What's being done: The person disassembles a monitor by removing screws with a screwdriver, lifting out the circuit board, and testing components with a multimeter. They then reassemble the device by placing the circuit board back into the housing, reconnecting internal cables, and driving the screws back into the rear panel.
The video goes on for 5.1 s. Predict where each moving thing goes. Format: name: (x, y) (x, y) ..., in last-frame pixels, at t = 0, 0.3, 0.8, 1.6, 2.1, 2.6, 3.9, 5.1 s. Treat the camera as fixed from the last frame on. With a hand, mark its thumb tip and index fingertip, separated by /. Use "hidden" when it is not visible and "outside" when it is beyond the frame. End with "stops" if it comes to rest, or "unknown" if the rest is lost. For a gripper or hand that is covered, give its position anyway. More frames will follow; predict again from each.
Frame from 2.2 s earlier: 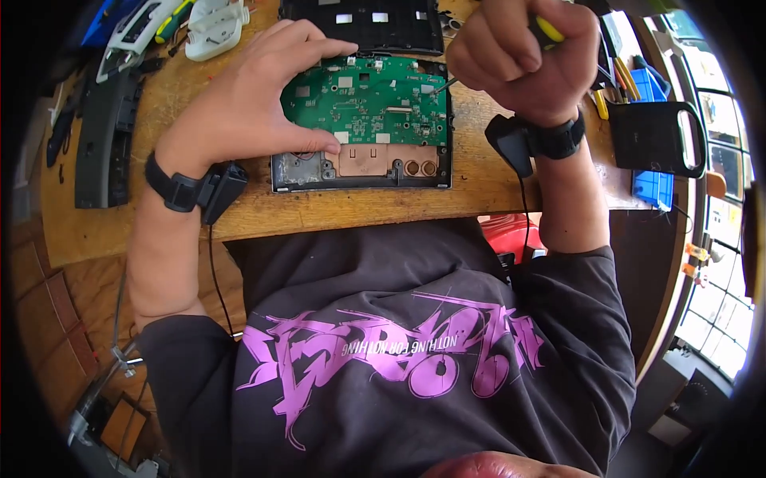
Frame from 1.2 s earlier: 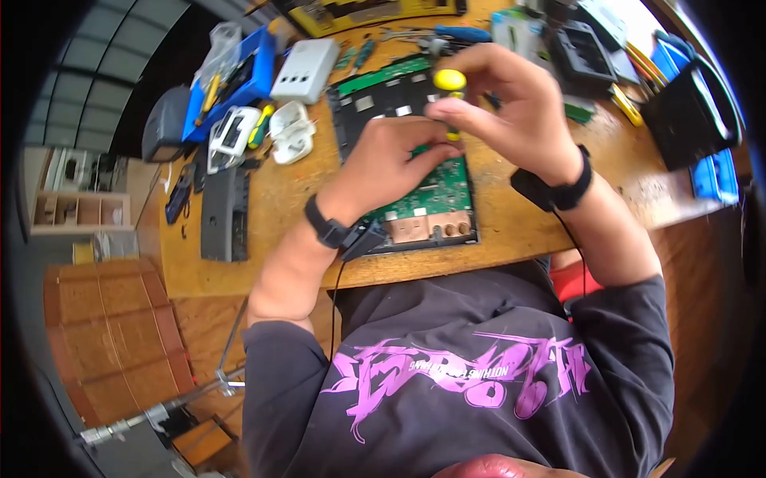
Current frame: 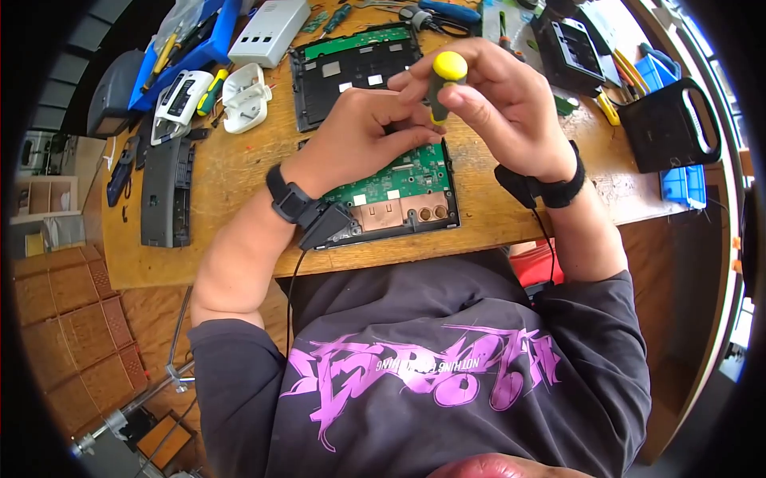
green and yellow screwdriver: (442, 100) (438, 92) (446, 100) (438, 108) (430, 110) (428, 111) (436, 116) (450, 110)
right hand: (439, 96)/(425, 62) (440, 97)/(454, 61) (437, 117)/(447, 80) (432, 109)/(413, 63) (430, 100)/(432, 41) (433, 119)/(429, 68) (432, 117)/(426, 69) (437, 111)/(433, 77)

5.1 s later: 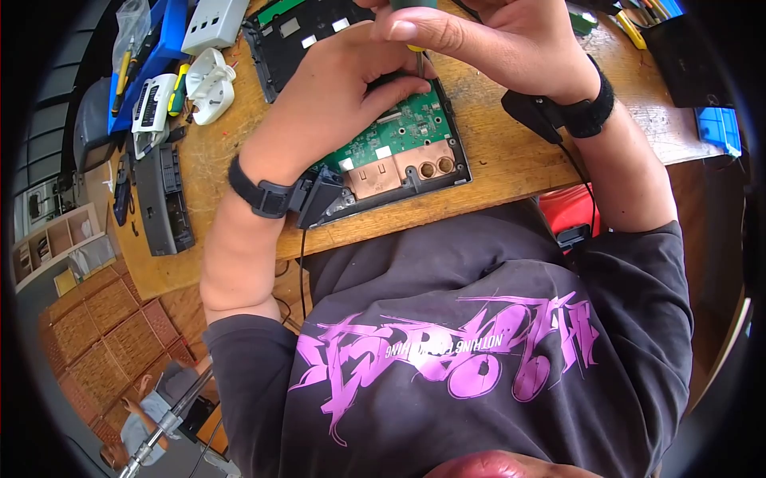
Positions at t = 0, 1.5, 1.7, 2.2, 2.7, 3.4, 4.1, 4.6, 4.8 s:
green and yellow screwdriver: (415, 33) (454, 4) (454, 4) outside outside outside (446, 1) (443, 37) (433, 47)
left hand: (420, 88)/(416, 75) (393, 132)/(401, 116) (391, 130)/(397, 114) (386, 136)/(393, 125) (385, 138)/(396, 127) (388, 139)/(391, 128) (386, 136)/(394, 126) (391, 139)/(404, 123) (391, 136)/(401, 122)
right hand: (393, 38)/outside outside outside outside outside outside outside (419, 13)/outside (423, 43)/(387, 11)

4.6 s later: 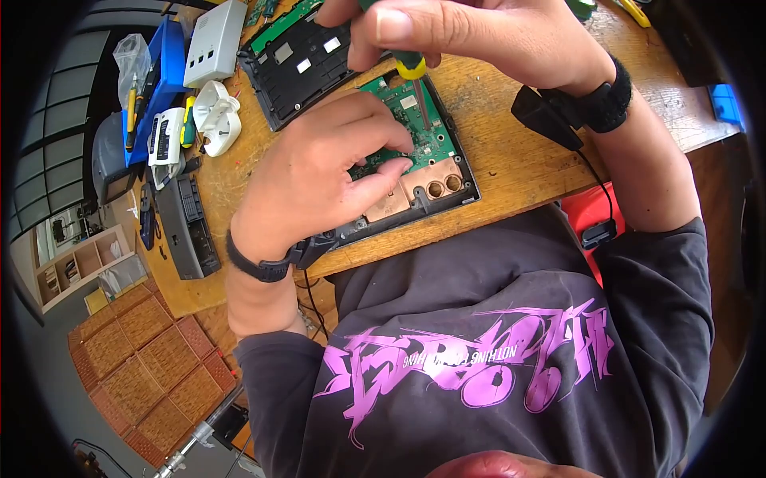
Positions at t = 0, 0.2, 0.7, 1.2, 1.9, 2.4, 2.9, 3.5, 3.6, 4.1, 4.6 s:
green and yellow screwdriver: (409, 60) (401, 74) (398, 69) (403, 40) (404, 42) (403, 46) (402, 53) stops
left hand: (392, 161)/(402, 144) (392, 158)/(399, 143) (393, 156)/(387, 146) (304, 129)/(305, 117) (299, 142)/(303, 136) (301, 149)/(303, 140) (322, 192)/(323, 182) (334, 208)/(332, 198) (333, 209)/(332, 197) (335, 202)/(328, 191) (327, 201)/(328, 189)
right hand: (374, 41)/(337, 25) (386, 74)/(346, 43) (377, 66)/(337, 38) (375, 14)/outside (381, 21)/(356, 7) (386, 26)/(356, 9) (381, 31)/(353, 13) (381, 38)/(354, 16) stops

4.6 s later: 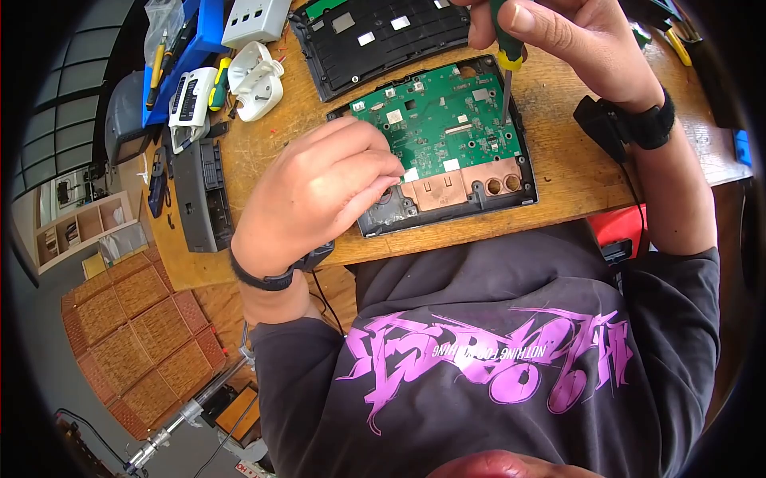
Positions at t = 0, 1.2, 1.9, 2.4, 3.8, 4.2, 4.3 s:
left hand: (383, 182)/(388, 169) (381, 193)/(386, 179) (385, 192)/(388, 179) (383, 195)/(391, 178) (392, 187)/(403, 158) (392, 183)/(410, 150) (389, 181)/(411, 144)

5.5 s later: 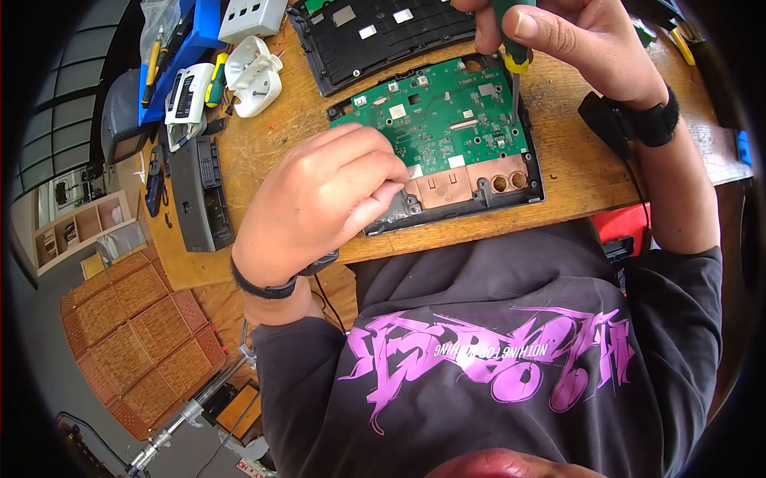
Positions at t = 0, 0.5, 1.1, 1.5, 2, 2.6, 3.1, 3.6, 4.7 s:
green and yellow screwdriver: (516, 54) (516, 57) (516, 58) (517, 60) (515, 63) (514, 64) (512, 66) stops
right hand: (506, 35)/(464, 6) (503, 43)/(462, 9) (504, 40)/(461, 8) (503, 46)/(460, 10) (498, 50)/(460, 14) (495, 57)/(456, 18) (488, 57)/(454, 22) (486, 58)/(454, 25) (483, 71)/(451, 33)

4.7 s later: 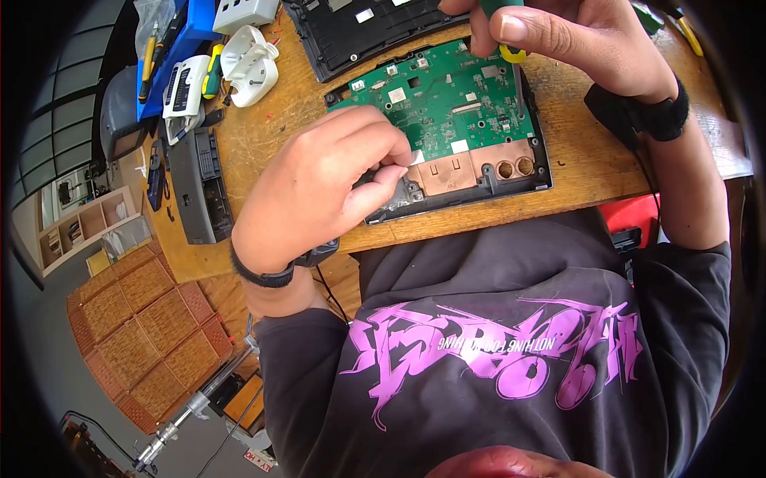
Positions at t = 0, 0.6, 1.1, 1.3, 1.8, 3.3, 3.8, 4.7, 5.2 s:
green and yellow screwdriver: (511, 44) (510, 43) (511, 44) (511, 44) (510, 44) (501, 50) (499, 53) (491, 60) (437, 109)
right hand: (485, 48)/(449, 10) (486, 48)/(450, 10) (483, 48)/(451, 12) (483, 50)/(452, 12) (482, 52)/(450, 12) (480, 69)/(459, 38) (477, 71)/(469, 45) (472, 96)/(471, 63) (486, 121)/(453, 82)

